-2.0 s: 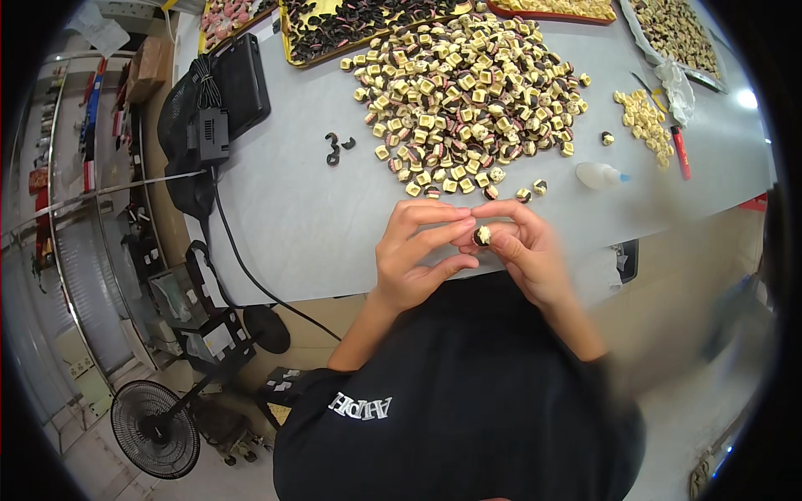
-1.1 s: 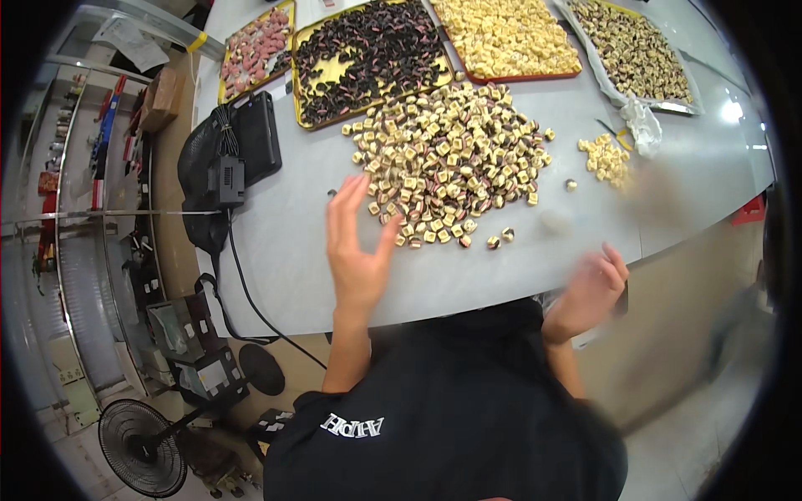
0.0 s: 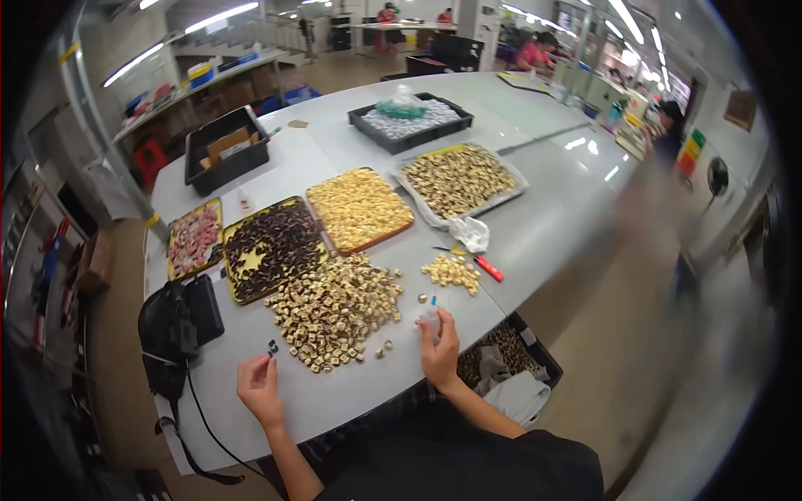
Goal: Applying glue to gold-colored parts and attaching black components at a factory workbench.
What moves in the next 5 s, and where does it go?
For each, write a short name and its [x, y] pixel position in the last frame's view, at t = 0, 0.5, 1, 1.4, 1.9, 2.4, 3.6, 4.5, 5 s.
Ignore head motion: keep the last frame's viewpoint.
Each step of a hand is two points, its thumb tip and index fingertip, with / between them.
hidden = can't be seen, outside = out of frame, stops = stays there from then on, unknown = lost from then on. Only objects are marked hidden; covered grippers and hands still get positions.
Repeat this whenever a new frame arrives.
glue bottle with blue nozzle: [431, 318] [429, 317] [423, 322] [424, 324] [426, 325] [430, 324] [394, 337] [394, 335] [408, 331]
left hand: [274, 363]/[266, 357] [293, 366]/[287, 355] [292, 367]/[286, 356] [303, 371]/[298, 361] [309, 370]/[305, 360] [312, 373]/[308, 363] [380, 383]/[361, 360] [384, 388]/[360, 367] [377, 386]/[351, 364]
right hand: [429, 324]/[439, 311] [418, 321]/[431, 305] [413, 326]/[427, 308] [414, 326]/[427, 311] [414, 325]/[428, 309] [421, 326]/[434, 311] [424, 332]/[409, 333] [426, 331]/[415, 334] [436, 330]/[429, 325]

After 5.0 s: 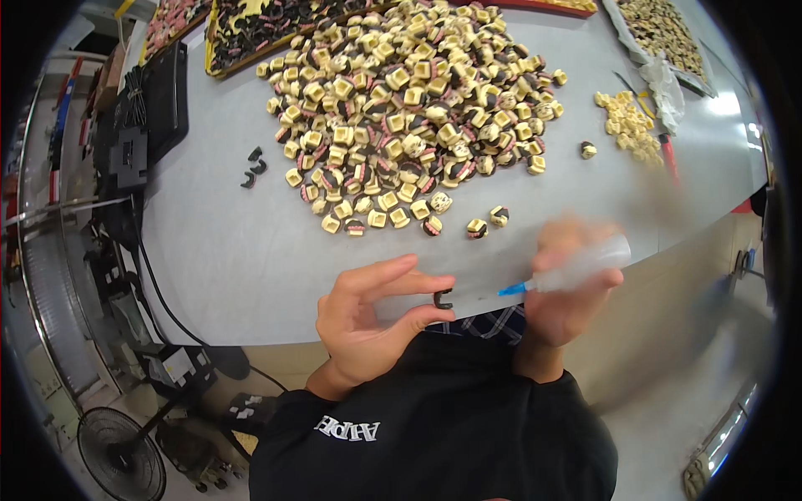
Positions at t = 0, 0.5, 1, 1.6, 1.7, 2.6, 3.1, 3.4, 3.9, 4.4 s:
glue bottle with blue nozzle: [579, 267] [608, 212] [602, 213] [602, 213] [602, 213] [602, 213] [602, 213] [602, 213] [602, 213] [608, 207]
black curved hair piece: [441, 299] [418, 293] [423, 297] [435, 301] [431, 300] [441, 318] hidden hidden hidden hidden
black curved hair piece: [248, 180] [248, 180] [248, 180] [248, 180] [248, 180] [248, 180] [248, 180] [248, 180] [253, 187] [293, 229]
cream figurine head: hidden hidden hidden [670, 311] [606, 317] [452, 317] [493, 273] hidden hidden hidden
left hand: [443, 308]/[410, 259] [427, 307]/[382, 252] [429, 307]/[387, 255] [441, 309]/[404, 262] [438, 310]/[401, 263] [445, 321]/[438, 296] [388, 309]/[372, 302] [281, 240]/[262, 218] [260, 200]/[249, 176] [291, 239]/[286, 222]
right hand: [616, 282]/[588, 234] [585, 219]/[609, 191] [624, 152]/[632, 145] [659, 326]/[673, 296] [587, 348]/[608, 309] [456, 330]/[441, 284] [497, 300]/[475, 253] [472, 206]/[474, 158] [639, 245]/[656, 229] [589, 204]/[607, 179]

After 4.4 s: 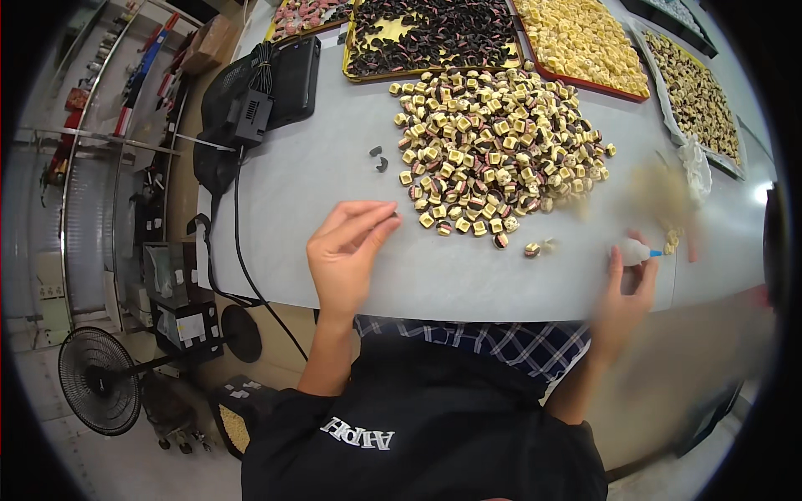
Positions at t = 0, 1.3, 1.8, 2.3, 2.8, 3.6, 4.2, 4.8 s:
glue bottle with blue nozzle: [633, 253] [551, 280] [555, 282] [554, 284] [563, 286] [625, 262] stops
black curved hair piece: [395, 214] [470, 303] [469, 302] [473, 303] [468, 300] [451, 286] [458, 285] [463, 302]
left hand: [390, 222]/[392, 206] [475, 329]/[466, 257] [476, 329]/[461, 248] [480, 335]/[450, 243] [476, 334]/[442, 238] [470, 305]/[420, 219] [471, 299]/[436, 230] [471, 319]/[450, 256]
right hand: [620, 254]/[637, 237] [581, 292]/[557, 269] [585, 295]/[564, 269] [585, 294]/[565, 269] [594, 296]/[575, 268] [656, 269]/[677, 261] [701, 306]/[702, 289] [510, 321]/[520, 300]

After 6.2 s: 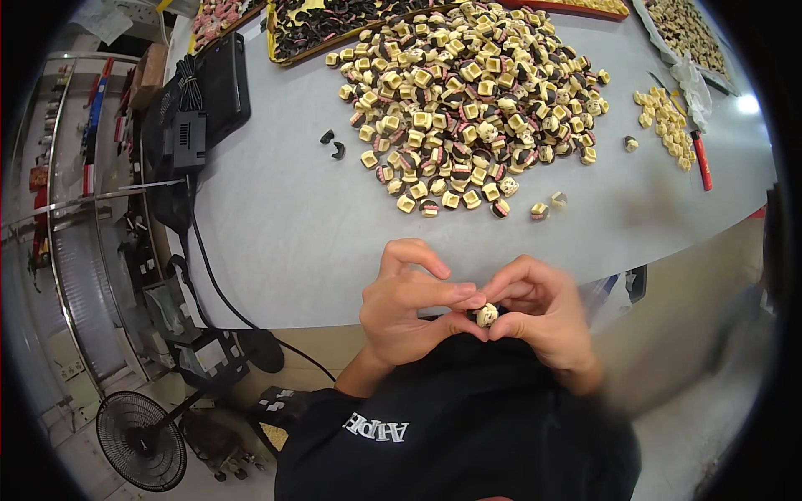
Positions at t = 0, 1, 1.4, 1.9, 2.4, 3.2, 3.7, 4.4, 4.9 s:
black curved hair piece: [476, 314] [508, 303] [484, 316] [481, 320] [480, 332] [483, 334] [531, 212] hidden hidden
cream figurine head: [486, 316] [501, 308] [485, 325] [477, 327] [477, 338] [478, 338] [528, 215] [562, 181] [562, 181]
left hand: [483, 331]/[467, 286] [471, 344]/[449, 293] [484, 341]/[471, 305] [479, 318]/[477, 311] [488, 329]/[485, 330] [485, 343]/[479, 328] [372, 238]/[373, 216] [327, 189]/[325, 173] [359, 216]/[362, 204]
right hand: [488, 331]/[489, 290] [507, 321]/[496, 283] [478, 354]/[486, 290] [475, 341]/[485, 259] [474, 351]/[494, 270] [472, 358]/[509, 271] [524, 238]/[551, 196] [648, 238]/[670, 229] [634, 205]/[664, 185]

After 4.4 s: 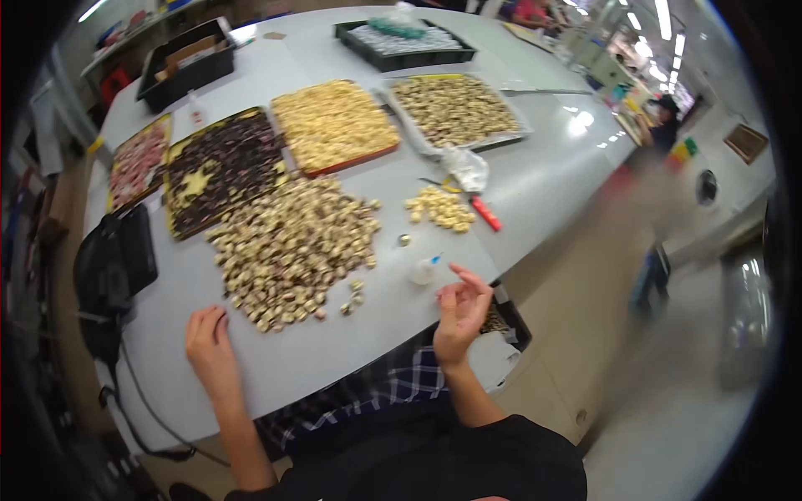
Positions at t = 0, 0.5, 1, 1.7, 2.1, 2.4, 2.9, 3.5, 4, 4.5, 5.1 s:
glue bottle with blue nozzle: [422, 272] [431, 270] [405, 287] [368, 314] [362, 314] [360, 316] [364, 313] [362, 311] [411, 284] [425, 260] [420, 263]
black curved hair piece: hidden hidden [291, 340] [323, 362] [324, 361] [324, 361] [323, 361] [323, 358] [310, 360] stops
left hand: [222, 321]/[219, 310] [244, 332]/[244, 325] [300, 344]/[289, 330] [341, 376]/[308, 339] [344, 377]/[309, 340] [342, 375]/[309, 340] [341, 375]/[306, 342] [342, 373]/[309, 338] [333, 377]/[283, 341] [328, 368]/[290, 337] [330, 369]/[296, 340]
right hand: [449, 290]/[464, 275] [428, 275]/[448, 250] [408, 290]/[414, 267] [388, 319]/[379, 302] [387, 313]/[377, 309] [385, 316]/[376, 310] [391, 311]/[380, 307] [389, 311]/[380, 304] [418, 298]/[423, 275] [436, 268]/[447, 245] [459, 229]/[462, 218]

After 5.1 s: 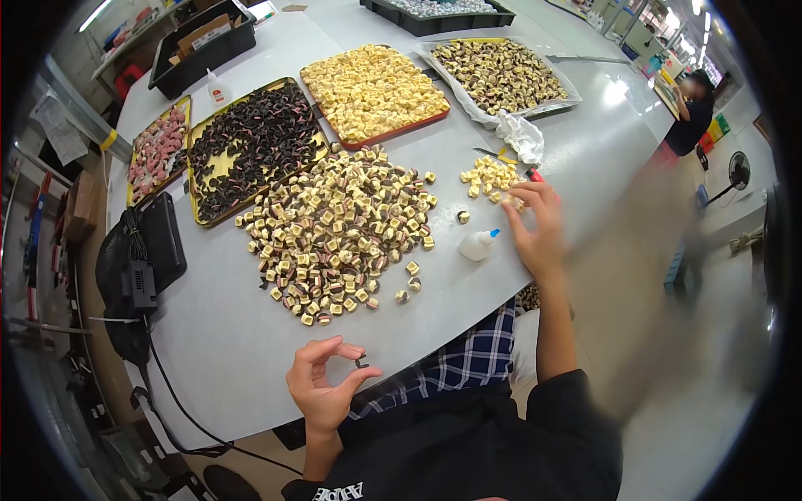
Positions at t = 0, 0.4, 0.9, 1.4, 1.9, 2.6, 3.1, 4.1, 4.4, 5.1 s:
black curved hair piece: [361, 361] [360, 362] [370, 363] [365, 366] [374, 368] [400, 329] [393, 321] hidden hidden hidden
black curved hair piece: [263, 283] [263, 283] [263, 283] [263, 283] [263, 283] [263, 283] [263, 283] hidden hidden [306, 339]
cream figurine head: hidden hidden [406, 336] [376, 363] [380, 367] [404, 324] [394, 327] hidden hidden hidden
left hand: [377, 367]/[339, 339] [378, 368]/[339, 341] [386, 370]/[346, 340] [384, 375]/[345, 348] [384, 375]/[349, 351] [365, 379]/[333, 350] [355, 363]/[338, 351] [268, 298]/[263, 287] [270, 309]/[266, 306] [311, 349]/[300, 345]
right hand: [513, 205]/[516, 194] [540, 248]/[549, 233] [410, 342]/[410, 326] [392, 361]/[376, 356] [387, 369]/[375, 350] [409, 331]/[388, 320] [393, 340]/[384, 308] [469, 258]/[461, 246] [455, 263]/[447, 256] [487, 257]/[506, 225]

